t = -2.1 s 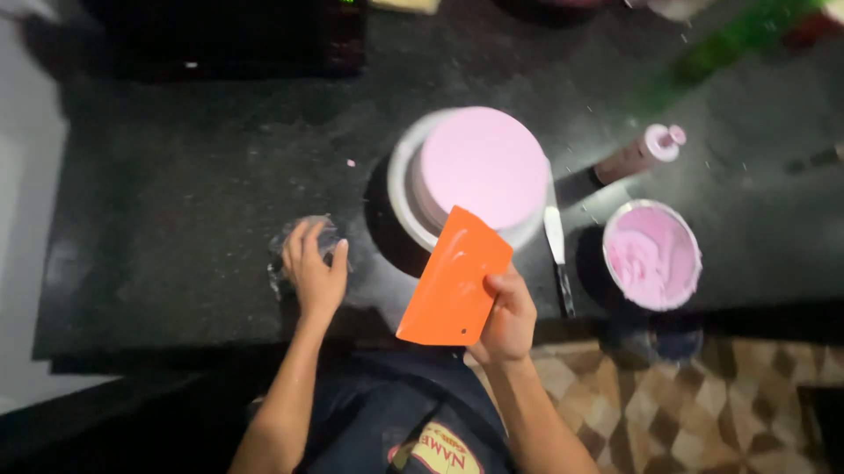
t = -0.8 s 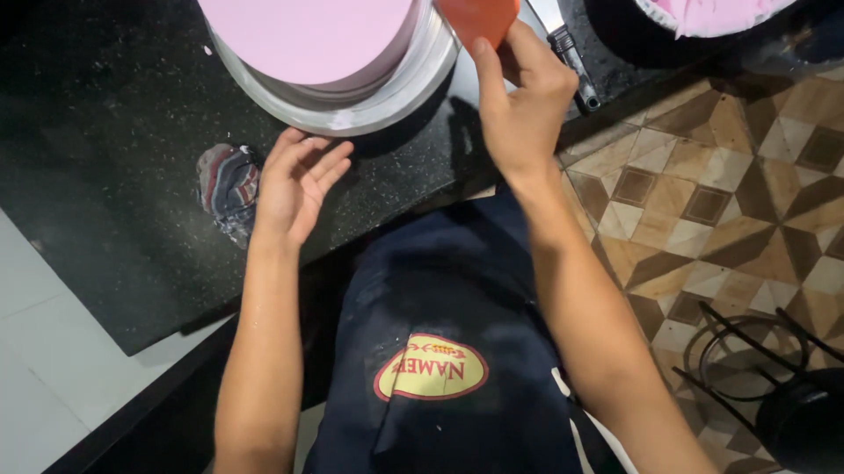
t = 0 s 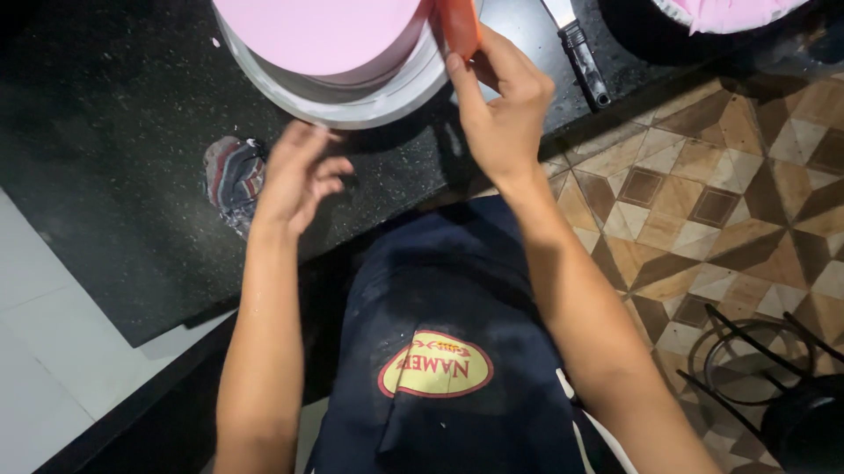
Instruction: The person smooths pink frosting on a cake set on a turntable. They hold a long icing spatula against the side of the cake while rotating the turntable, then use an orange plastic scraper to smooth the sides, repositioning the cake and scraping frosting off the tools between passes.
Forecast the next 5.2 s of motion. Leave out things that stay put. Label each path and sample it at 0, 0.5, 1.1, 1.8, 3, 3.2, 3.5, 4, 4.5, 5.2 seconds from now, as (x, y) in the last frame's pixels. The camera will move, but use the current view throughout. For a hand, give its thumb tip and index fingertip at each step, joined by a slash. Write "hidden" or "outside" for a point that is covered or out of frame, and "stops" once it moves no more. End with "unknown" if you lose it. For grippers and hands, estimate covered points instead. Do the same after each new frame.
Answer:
orange plastic scraper: (458, 24) (442, 22) (428, 7) (429, 8) (419, 12) (418, 11) (418, 10) (422, 14) (420, 13) (424, 20)
pink frosted cake: (323, 29) (328, 9) outside outside outside outside outside outside outside outside
round metal cake turntable: (336, 57) (363, 40) (390, 18) (380, 18) (390, 20) (361, 22) (360, 21) (348, 25) (358, 21) (349, 26)
left hand: (333, 136)/(343, 133) (366, 166)/(381, 144) (347, 156)/(360, 130) (340, 140)/(350, 123) (348, 134)/(365, 114) (320, 117)/(326, 104) (281, 95)/(310, 93) (256, 87)/(277, 91) (310, 110)/(316, 101) (267, 92)/(275, 83)
right hand: (454, 53)/(464, 19) (442, 64)/(449, 26) (429, 71)/(443, 33) (430, 75)/(442, 36) (421, 81)/(432, 41) stops

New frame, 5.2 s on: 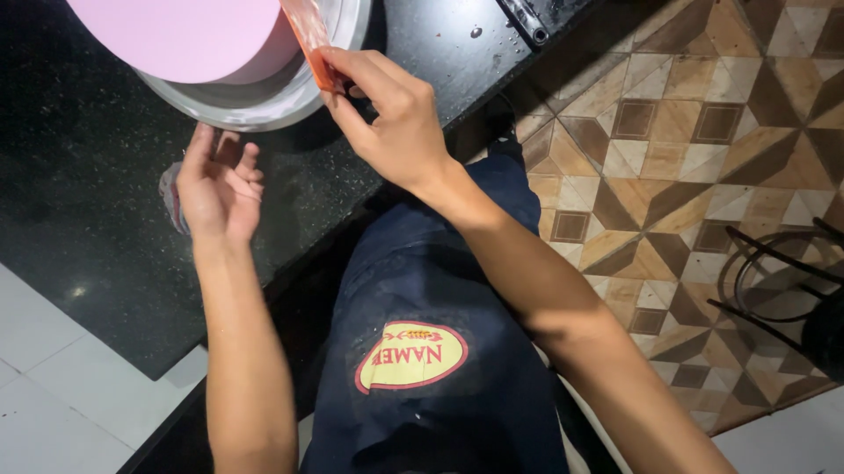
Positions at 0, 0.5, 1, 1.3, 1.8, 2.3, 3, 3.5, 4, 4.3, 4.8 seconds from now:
orange plastic scraper: (309, 32) (310, 34) (307, 37) (307, 37) (311, 39) (311, 37) (310, 39) (310, 43) (307, 44) (305, 47) (375, 171)
pink frosted cake: (181, 34) (182, 35) (182, 41) (183, 40) (183, 39) (181, 38) (180, 36) (181, 41) (174, 42) (173, 47) (181, 62)
round metal cake turntable: (244, 57) (245, 57) (244, 61) (245, 60) (245, 59) (244, 58) (241, 57) (242, 61) (237, 61) (236, 65) (228, 79)
left hand: (211, 133)/(219, 121) (261, 143)/(267, 126) (294, 153)/(305, 128) (223, 133)/(240, 123) (216, 129)/(229, 119) (265, 137)/(275, 127) (216, 131)/(221, 119) (228, 132)/(231, 121) (229, 130)/(237, 124) (285, 149)/(298, 134) (243, 147)/(239, 131)
right hand: (327, 90)/(324, 47) (329, 89)/(324, 46) (326, 90)/(319, 47) (325, 90)/(321, 47) (326, 87)/(320, 43) (326, 86)/(322, 45) (324, 86)/(321, 42) (324, 89)/(319, 45) (321, 89)/(316, 48) (319, 90)/(313, 49) (414, 200)/(423, 191)

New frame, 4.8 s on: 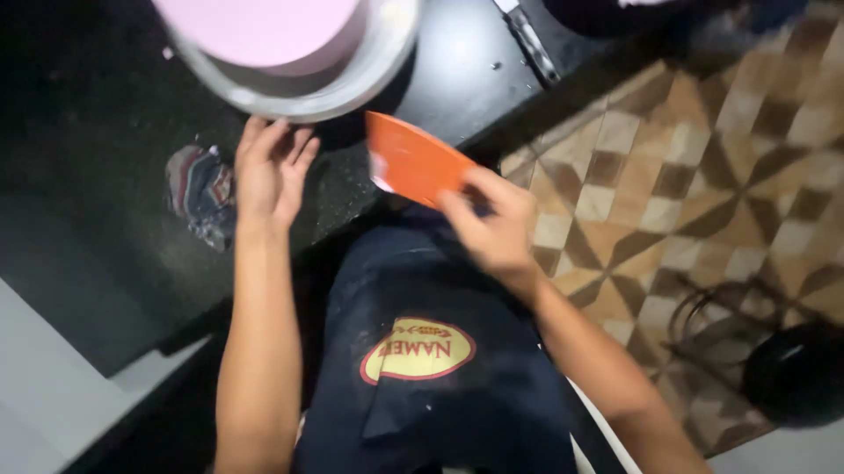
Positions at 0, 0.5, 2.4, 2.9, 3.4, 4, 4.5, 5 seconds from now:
orange plastic scraper: (415, 162) (510, 157) hidden hidden (535, 140) (527, 118) (532, 108) (554, 23)
pink frosted cake: (261, 29) (296, 34) outside stops
round metal cake turntable: (293, 55) (322, 51) outside stops
dark striped wiping cloth: (200, 194) (200, 194) (197, 255) (105, 249) (264, 260) (317, 240) (330, 269) (448, 194)
left hand: (282, 124)/(280, 108) (319, 97)/(340, 84) (237, 211)/(192, 176) (123, 222)/(71, 236) (307, 246)/(276, 219) (357, 221)/(327, 189) (329, 234)/(286, 238) (398, 161)/(365, 160)
right hand: (446, 193)/(457, 186) (532, 195)/(539, 180) unknown

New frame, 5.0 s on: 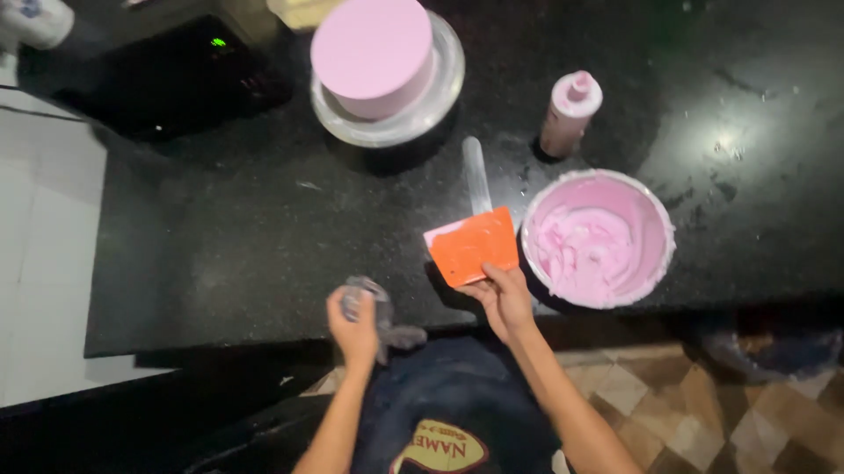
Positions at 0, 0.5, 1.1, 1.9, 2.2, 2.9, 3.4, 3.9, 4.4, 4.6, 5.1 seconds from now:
orange plastic scraper: (472, 248) (456, 244) (474, 220) (466, 226) (482, 232) (428, 253) (473, 251) (512, 227) (515, 193) (493, 175) (473, 167)
pink frosted cake: (373, 55) (354, 55) (371, 44) (383, 44) (389, 89) (389, 89) (389, 89) (359, 101) (377, 130) (385, 134) (398, 140)
round metal cake turntable: (388, 80) (367, 83) (382, 74) (392, 74) (400, 117) (400, 117) (400, 117) (374, 132) (395, 166) (401, 169) (416, 178)
dark striped wiping cloth: (373, 316) (403, 262) (403, 262) (403, 262) (403, 262) (341, 250) (350, 262) (375, 268) stops
left hand: (369, 295)/(352, 287) (361, 153)/(367, 150) (318, 133)/(325, 133) (328, 143)/(335, 140) (384, 275)/(372, 246) (326, 238)/(329, 212) (363, 259)/(348, 229) (362, 185)/(368, 179) (376, 243)/(385, 234) (351, 223)/(359, 214) (351, 226)/(363, 222)
right hand: (488, 265)/(478, 253) (468, 258)/(459, 250) (482, 236)/(473, 225) (472, 242)/(467, 229) (493, 249)/(488, 239) (436, 272)/(434, 264) (486, 267)/(488, 253) (510, 250)/(522, 233) (509, 220)/(517, 214) (490, 197)/(496, 193) (474, 188)/(480, 176)

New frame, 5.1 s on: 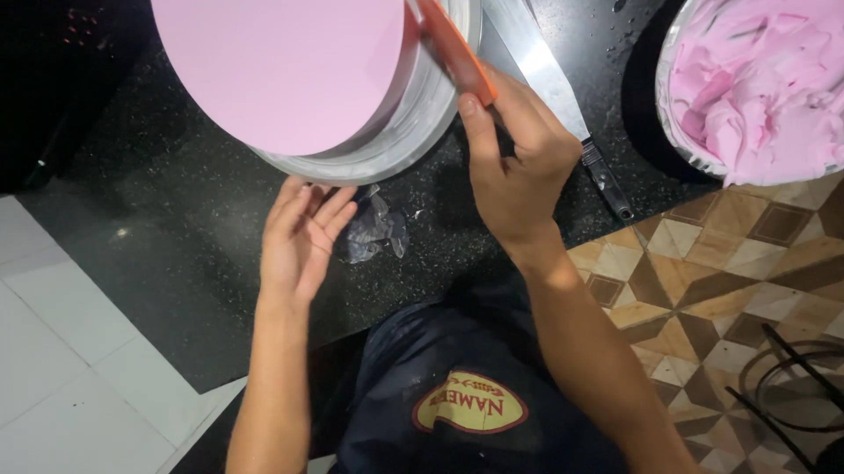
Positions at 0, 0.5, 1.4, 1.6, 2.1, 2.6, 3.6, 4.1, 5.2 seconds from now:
orange plastic scraper: (451, 46) (410, 46) (407, 65) (408, 67) (411, 71) (399, 70) (391, 82) (395, 82) (394, 94)
pink frosted cake: (282, 63) (255, 60) (267, 30) (261, 31) (271, 35) (264, 38) (258, 44) (257, 39) (253, 36)
round metal cake turntable: (352, 86) (335, 81) (349, 72) (345, 73) (353, 76) (348, 76) stops
left hand: (304, 192)/(314, 167) (310, 205)/(319, 186) (314, 194)/(330, 171) (280, 188)/(297, 171) (298, 186)/(319, 169) (326, 197)/(346, 177) (341, 217)/(358, 200) (307, 195)/(324, 175) (305, 193)/(315, 173)
right hand: (470, 92)/(472, 58) (437, 106)/(441, 70) (433, 139)/(446, 97) (434, 142)/(445, 98) (436, 148)/(447, 103) (429, 147)/(436, 102) (419, 156)/(429, 112) (421, 158)/(431, 113) (421, 166)/(428, 120)

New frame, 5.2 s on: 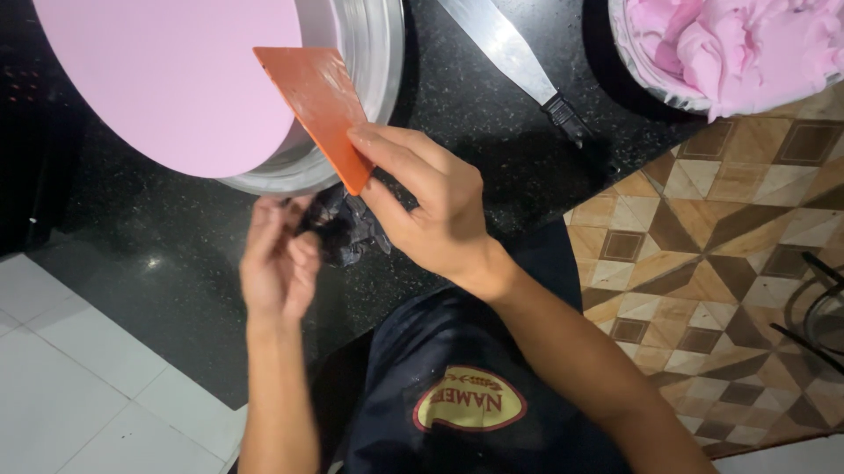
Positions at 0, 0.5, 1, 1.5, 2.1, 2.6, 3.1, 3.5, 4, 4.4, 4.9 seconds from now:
orange plastic scraper: (320, 108) (321, 112) (320, 118) (470, 245) (355, 251) (424, 314) (484, 259) (497, 178) (456, 87) (360, 72) (339, 72)
pink frosted cake: (171, 72) (173, 72) (169, 68) (170, 81) (171, 83) (171, 83) (171, 83) (171, 83) (160, 67) (184, 64) (186, 53)
round metal cake turntable: (277, 95) (278, 95) (277, 93) (223, 103) (195, 110) (195, 110) (195, 110) (195, 110) (213, 88) (260, 87) (275, 79)
dark striped wiping cloth: (344, 225) (344, 225) (344, 225) (344, 225) (284, 300) (145, 419) stops
left hand: (273, 211)/(283, 189) (245, 205)/(264, 186) (269, 199)/(283, 178) (258, 204)/(261, 180) (319, 279)/(318, 278) (380, 335)/(411, 316) (400, 340)/(421, 318) (314, 237)/(312, 198) (280, 222)/(283, 185) (211, 212)/(226, 181) (239, 213)/(251, 183)
right hand: (365, 175)/(359, 130) (369, 180)/(360, 135) (366, 188)/(360, 146) (511, 272)/(507, 244) (393, 273)/(388, 258) (500, 332)/(454, 339) (512, 285)/(498, 240) (544, 235)/(512, 206) (467, 169)/(467, 145) (403, 138)/(399, 102) (391, 142)/(391, 100)

